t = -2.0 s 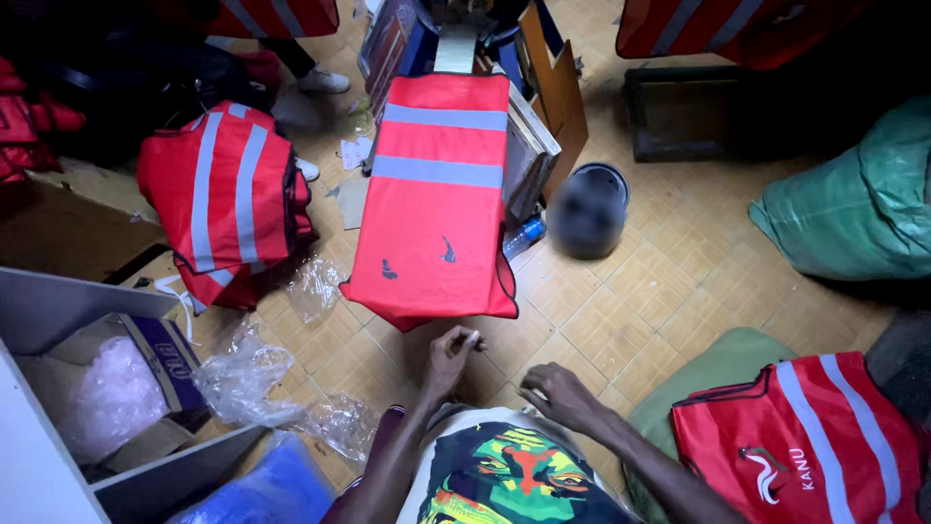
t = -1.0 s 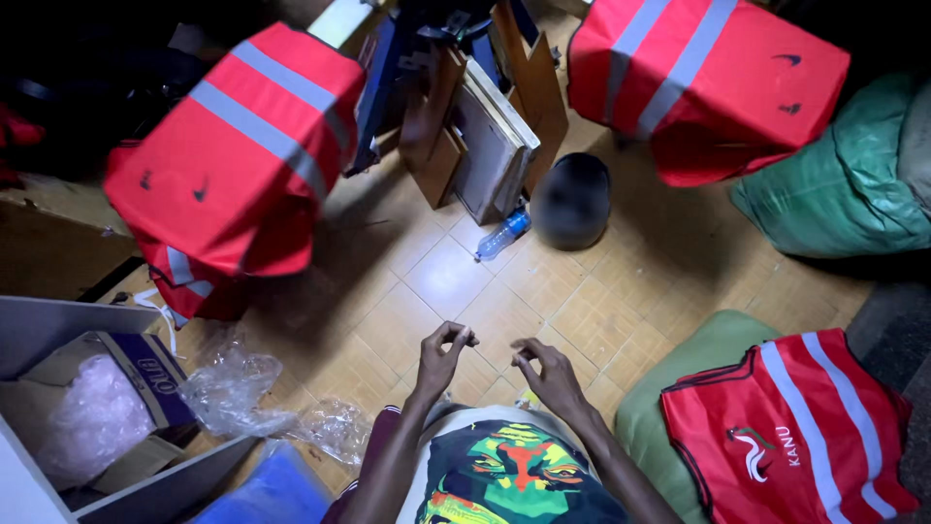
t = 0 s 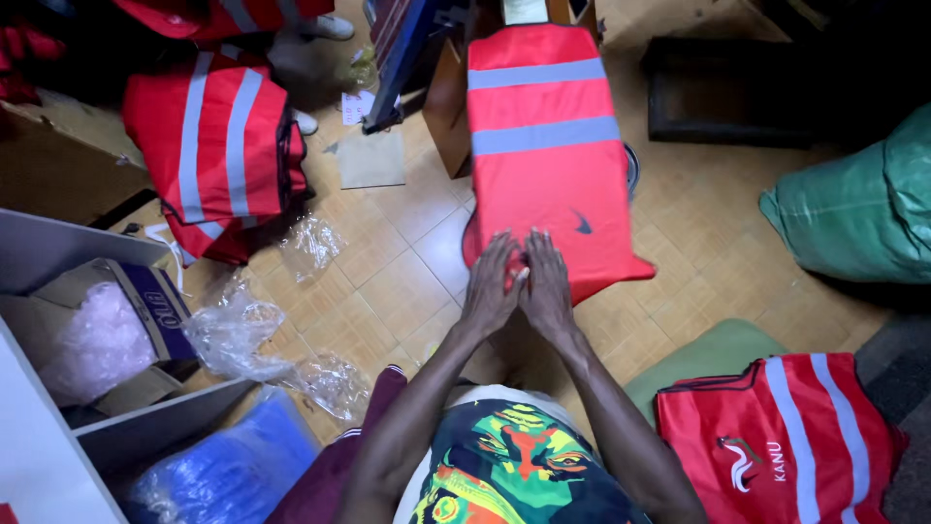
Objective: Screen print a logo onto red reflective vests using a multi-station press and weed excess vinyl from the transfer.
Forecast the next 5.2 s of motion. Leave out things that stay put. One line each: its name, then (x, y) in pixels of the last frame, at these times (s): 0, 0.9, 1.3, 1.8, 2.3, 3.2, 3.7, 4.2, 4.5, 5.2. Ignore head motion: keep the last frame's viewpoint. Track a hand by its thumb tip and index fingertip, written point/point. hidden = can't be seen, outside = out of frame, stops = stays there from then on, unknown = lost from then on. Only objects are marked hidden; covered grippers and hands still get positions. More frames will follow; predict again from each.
red reflective vest with bold black print marks: (550, 160) (313, 100) (352, 124) (379, 131) (419, 153) (438, 149) (433, 99) (444, 92) (449, 99) (453, 97)
left hand: (527, 270)/(517, 244) (430, 275)/(412, 234) (436, 278)/(422, 240) (447, 268)/(432, 230) (380, 242)/(384, 245) (363, 267)/(346, 260) (452, 157)/(447, 124) (432, 101)/(419, 71) (459, 99)/(463, 71) (467, 87)/(458, 76)
right hand: (524, 270)/(527, 239) (471, 249)/(484, 225) (464, 258)/(478, 231) (448, 270)/(457, 235) (518, 264)/(515, 260) (529, 276)/(534, 271) (462, 180)/(466, 147) (492, 117)/(507, 86) (462, 99)/(466, 74) (482, 106)/(491, 79)

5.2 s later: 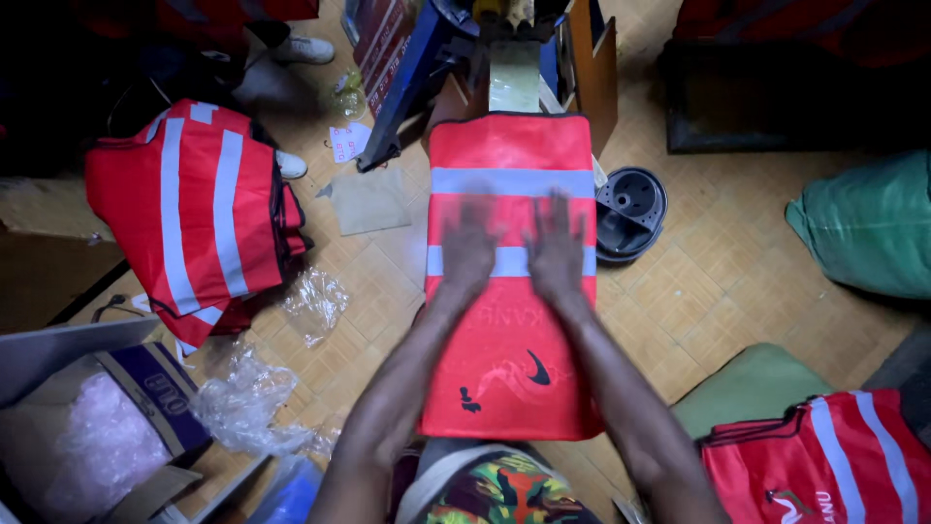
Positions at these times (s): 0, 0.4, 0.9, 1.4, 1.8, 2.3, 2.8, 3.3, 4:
red reflective vest with bold black print marks: (511, 274) (509, 276) (500, 286) (501, 300) stops
left hand: (511, 221)/(494, 197) (483, 233)/(470, 196) (430, 289)/(430, 287) (415, 394)/(422, 390) (370, 439)/(381, 453) (420, 458)/(430, 466) (494, 459)/(500, 461) (529, 444)/(525, 450) (511, 447)/(523, 443)
right hand: (525, 231)/(534, 197) (551, 244)/(570, 208) (572, 317)/(570, 309) (588, 395)/(563, 416) (612, 421)/(612, 418) (597, 461)/(588, 458) (593, 489)/(593, 489) (653, 469)/(640, 470) (647, 454)/(634, 455)

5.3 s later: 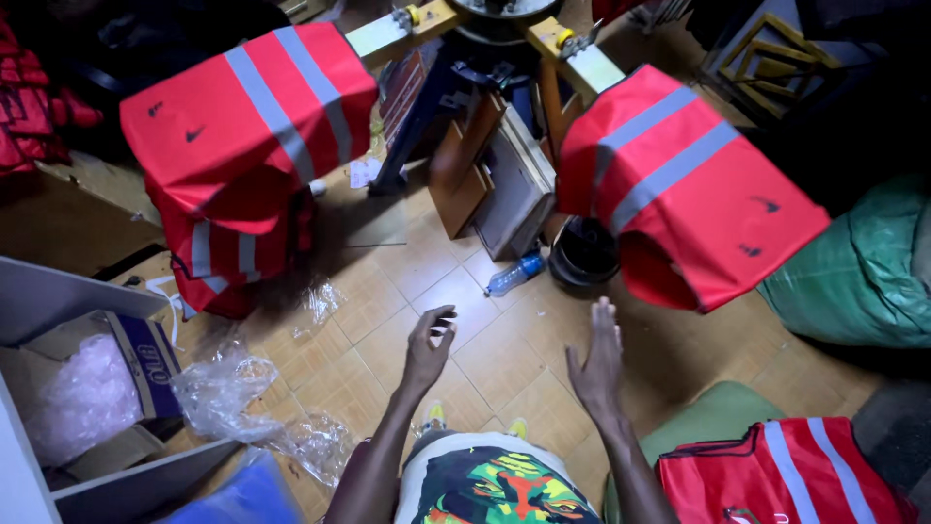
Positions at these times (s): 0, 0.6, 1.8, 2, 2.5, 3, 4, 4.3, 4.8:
red reflective vest with small black print marks: (247, 124) (247, 124) (468, 223) (467, 220) (459, 218) (458, 220) (468, 238) (473, 238) (465, 223)
left hand: (453, 327)/(454, 305) (475, 345)/(479, 325) (491, 339)/(472, 298) (492, 338)/(473, 298) (491, 339)/(471, 297) (442, 326)/(430, 292) (386, 306)/(387, 311) (385, 312)/(386, 315) (385, 277)/(375, 269)
right hand: (572, 348)/(596, 305) (562, 350)/(586, 315) (497, 335)/(489, 291) (508, 311)/(487, 280) (502, 321)/(484, 285) (518, 314)/(500, 285) (563, 332)/(563, 340) (558, 336)/(558, 340) (564, 321)/(570, 308)

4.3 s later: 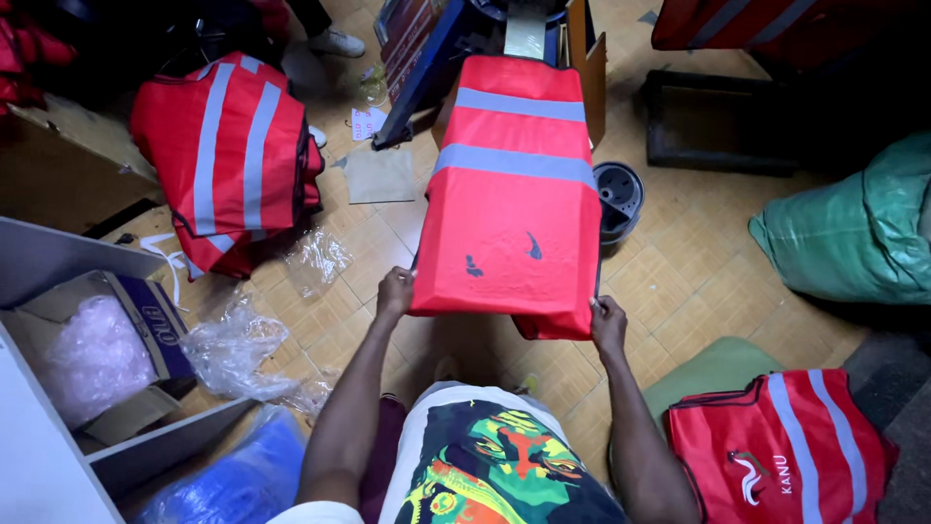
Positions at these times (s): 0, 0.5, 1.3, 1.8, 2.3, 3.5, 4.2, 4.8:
red reflective vest with small black print marks: (512, 196) (513, 181) (518, 162) (520, 166) (518, 164) (478, 182) (308, 108) (308, 108)
left hand: (413, 275)/(413, 277) (423, 239)/(411, 230) (508, 131)/(503, 103) (502, 111)/(494, 91) (503, 104)/(490, 83) (399, 281)/(396, 254) (507, 306)/(512, 276) (539, 317)/(540, 279)
right hand: (591, 297)/(590, 301) (603, 283)/(610, 269) (530, 135)/(545, 106) (533, 115)/(551, 104) (533, 108)/(549, 90) (500, 299)/(506, 266) (591, 323)/(584, 309) (607, 321)/(599, 310)

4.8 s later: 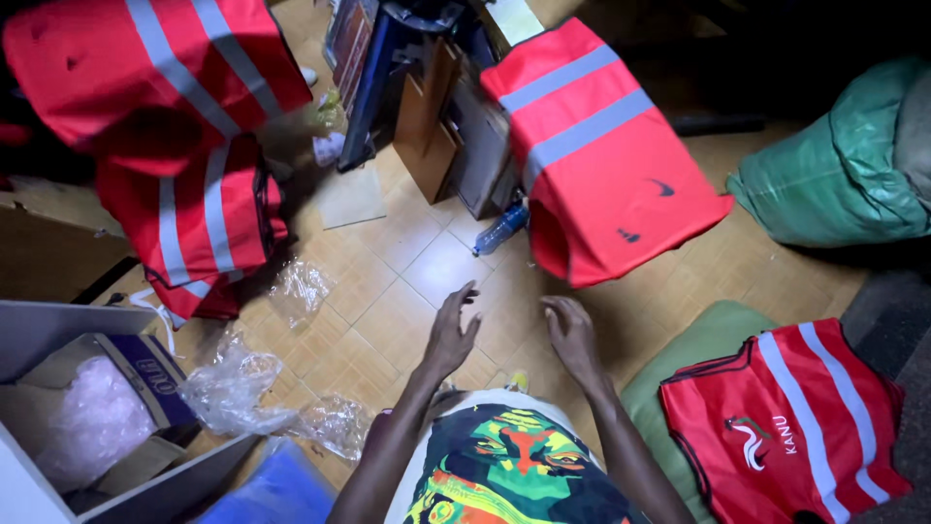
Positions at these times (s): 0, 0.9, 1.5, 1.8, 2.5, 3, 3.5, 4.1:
red reflective vest with bold black print marks: (599, 153) (436, 185) (430, 185) (430, 182) (442, 180) (449, 187) stops
left hand: (478, 318)/(474, 281) (429, 267)/(418, 241) (412, 225)/(409, 198) (406, 203)/(399, 176) (402, 135)/(392, 110) (404, 113)/(396, 103) (401, 110)/(388, 109) (404, 112)/(403, 104)
right hand: (549, 311)/(541, 301) (487, 283)/(500, 249) (450, 230)/(464, 203) (450, 213)/(465, 183) (449, 141)/(468, 111) (457, 116)/(479, 108) (454, 111)/(472, 103) (471, 111)/(482, 105)

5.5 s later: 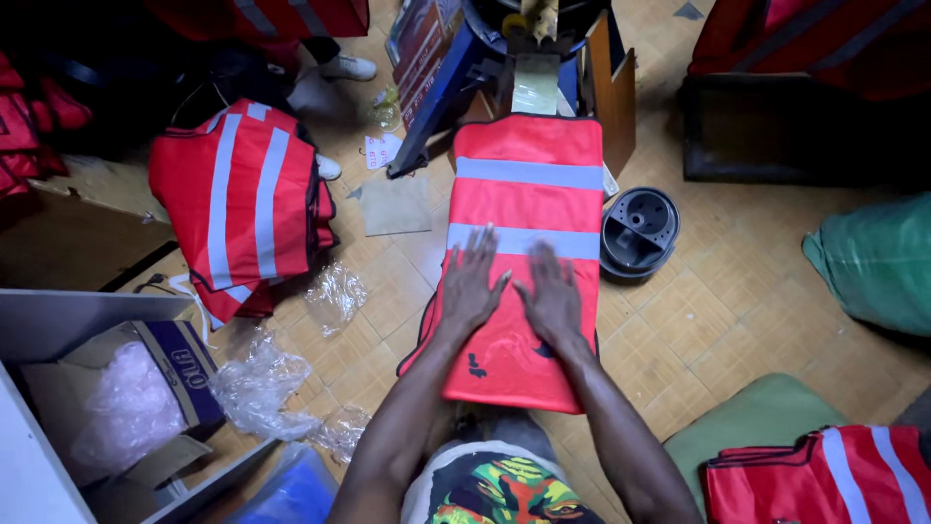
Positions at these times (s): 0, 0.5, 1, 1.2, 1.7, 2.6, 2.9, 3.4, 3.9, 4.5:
red reflective vest with bold black print marks: (521, 262) (522, 261) (514, 265) (516, 258) (516, 260) (505, 257) (509, 258) (516, 261) (518, 259) (496, 261)
left hand: (512, 272)/(499, 234) (451, 246)/(450, 260) (496, 286)/(499, 255) (464, 278)/(457, 245) (511, 243)/(513, 223) (438, 221)/(422, 205) (492, 283)/(491, 250) (490, 301)/(479, 266) (498, 286)/(488, 251) (390, 359)/(383, 334)
right hand: (511, 282)/(528, 249) (583, 266)/(597, 257) (500, 298)/(504, 268) (554, 291)/(570, 260) (505, 241)/(508, 209) (549, 228)/(562, 195) (487, 294)/(496, 259) (556, 316)/(579, 286) (552, 287)/(573, 256) (561, 383)/(593, 353)

